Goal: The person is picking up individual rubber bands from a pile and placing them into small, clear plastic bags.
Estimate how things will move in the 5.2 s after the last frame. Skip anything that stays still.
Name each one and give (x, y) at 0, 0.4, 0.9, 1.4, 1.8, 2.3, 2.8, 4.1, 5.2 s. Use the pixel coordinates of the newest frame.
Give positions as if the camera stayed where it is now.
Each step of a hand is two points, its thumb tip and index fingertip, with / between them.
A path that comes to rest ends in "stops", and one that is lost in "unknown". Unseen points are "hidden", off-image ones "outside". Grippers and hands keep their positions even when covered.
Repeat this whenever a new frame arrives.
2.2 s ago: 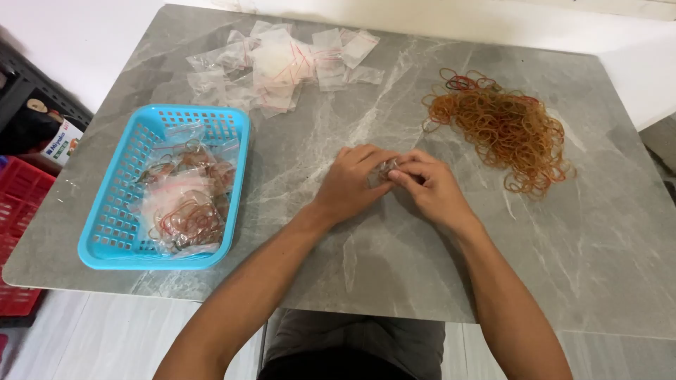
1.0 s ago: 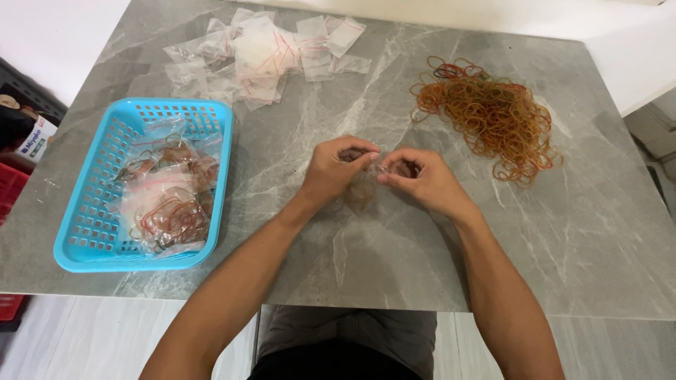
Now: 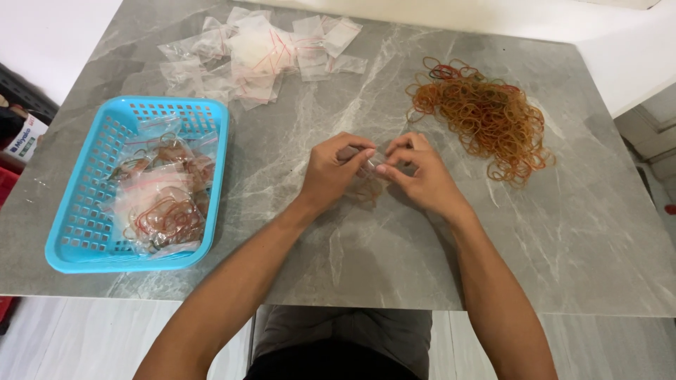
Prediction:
small clear bag of tan rubber bands: (369, 179) (372, 172) (376, 180) (374, 177) (374, 173) (372, 170) (327, 99) (172, 150) (172, 150)
small clear zip bag: hidden hidden hidden hidden hidden hidden hidden (266, 85) (374, 167)
left hand: (371, 151)/(375, 146) (374, 146)/(371, 136) (381, 162)/(380, 158) (373, 152)/(370, 161) (371, 150)/(375, 156) (365, 146)/(368, 153) (301, 110)/(327, 124) (364, 170)/(357, 176) (373, 166)/(365, 172)
right hand: (377, 170)/(384, 173) (385, 159)/(386, 158) (386, 161)/(386, 157) (383, 162)/(384, 164) (388, 161)/(388, 165) (379, 168)/(384, 182) (343, 93)/(337, 103) (262, 90)/(263, 86) (373, 171)/(374, 169)

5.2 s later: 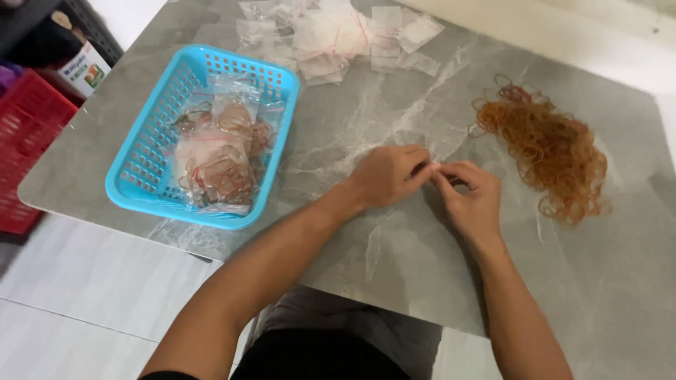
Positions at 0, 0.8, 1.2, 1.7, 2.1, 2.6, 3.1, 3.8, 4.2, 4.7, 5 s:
dark green rubber band: hidden hidden hidden hidden hidden hidden (581, 203) (599, 182) (528, 165) (442, 168) (440, 171)
left hand: (435, 166)/(422, 170) (429, 163)/(424, 152) (456, 178)/(464, 144) (447, 194)/(465, 154) (448, 195)/(462, 157) (444, 178)/(455, 151) (448, 177)/(453, 156) (447, 177)/(452, 156) (439, 178)/(452, 154) (439, 181)/(450, 156) (435, 182)/(449, 160)
right hand: (430, 171)/(431, 169) (448, 165)/(458, 161) (446, 165)/(453, 159) (445, 171)/(449, 168) (447, 174)/(450, 172) (498, 154)/(505, 147) (578, 202)/(586, 210) (609, 172)/(618, 165) (541, 155)/(547, 150) (447, 170)/(448, 166) (450, 170)/(435, 174)

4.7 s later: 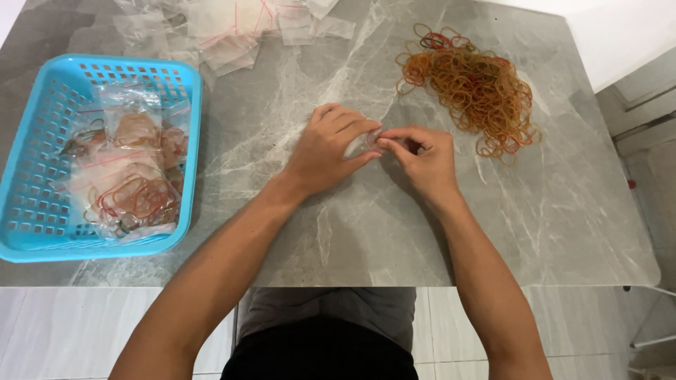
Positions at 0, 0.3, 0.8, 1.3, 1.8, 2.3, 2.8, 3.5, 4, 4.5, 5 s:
dark green rubber band: (375, 139) (370, 144) (372, 148) hidden hidden hidden (353, 141) (352, 139) (354, 139) (359, 141) (359, 146)
red rubber band: hidden hidden hidden hidden hidden hidden hidden (524, 147) (526, 123) (448, 127) (394, 135)
left hand: (375, 153)/(379, 127) (372, 155)/(379, 130) (375, 161)/(383, 134) (375, 156)/(384, 127) (375, 156)/(385, 126) (375, 152)/(378, 121) (378, 149)/(377, 118) (370, 140)/(371, 121) (372, 144)/(371, 124) (371, 148)/(375, 120) (372, 153)/(380, 126)
right hand: (380, 141)/(380, 136) (378, 141)/(366, 148) (374, 152)/(375, 149) (370, 149)/(360, 148) (375, 147)/(366, 148) (370, 149)/(368, 150) (392, 131)/(392, 124) (528, 151)/(521, 156) (530, 116)/(540, 110) (445, 116)/(450, 110) (395, 135)/(400, 124)

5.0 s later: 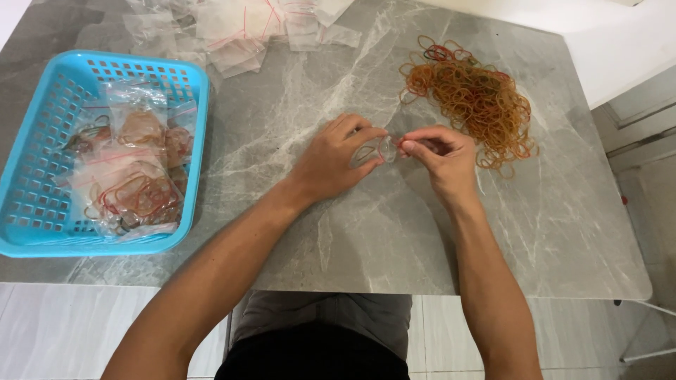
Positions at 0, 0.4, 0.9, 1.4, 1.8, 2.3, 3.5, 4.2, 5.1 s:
red rubber band: (398, 144) (394, 141) (385, 139) (380, 148) (372, 154) (373, 148) stops
amber rubber band: hidden hidden hidden hidden hidden hidden (483, 132) (479, 120) (382, 139)
right hand: (399, 143)/(405, 133) (412, 141)/(411, 134) (392, 150)/(395, 144) (385, 150)/(376, 148) (372, 159)/(362, 159) (376, 157)/(376, 142) (479, 128)/(483, 128) (486, 110)/(491, 106) (388, 139)/(387, 134)

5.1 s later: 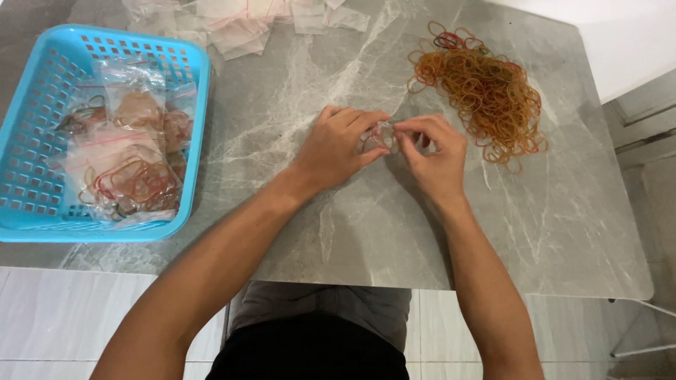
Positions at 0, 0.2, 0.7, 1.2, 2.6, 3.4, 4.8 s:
amber rubber band: (390, 129) (382, 137) (381, 141) (378, 144) (380, 140) (379, 141) hidden
right hand: (395, 129)/(395, 124) (387, 141)/(381, 138) (384, 150)/(382, 144) (377, 152)/(372, 149) (381, 144)/(383, 141) (381, 142)/(375, 146) (520, 109)/(523, 108)

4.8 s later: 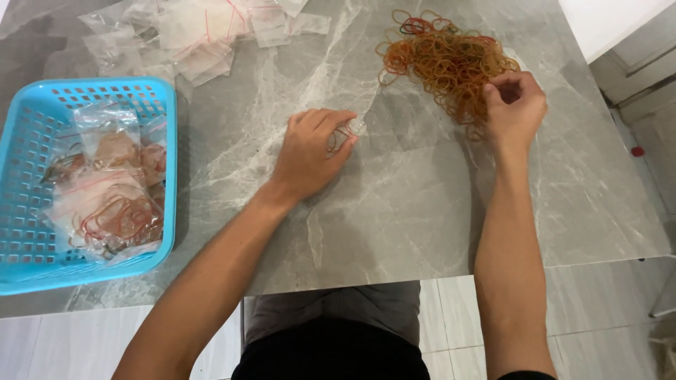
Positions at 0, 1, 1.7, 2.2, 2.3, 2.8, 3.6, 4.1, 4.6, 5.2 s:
amber rubber band: (489, 89) (381, 126) (362, 133) (353, 134) (353, 137) (349, 136) (344, 140) hidden hidden hidden
left hand: (353, 139)/(356, 118) (354, 146)/(359, 117) (356, 149)/(360, 120) (354, 147)/(356, 119) (356, 147)/(355, 120) (354, 139)/(350, 129) (349, 152)/(349, 139) (351, 149)/(349, 140) (352, 154)/(351, 140) (362, 161)/(355, 133)
right hand: (491, 85)/(494, 83) (390, 117)/(392, 108) (354, 140)/(363, 129) (359, 135)/(356, 134) (359, 140)/(355, 138) (357, 135)/(354, 135) (348, 150)/(345, 146) (359, 147)/(338, 139) (352, 150)/(345, 133) (342, 161)/(344, 155)

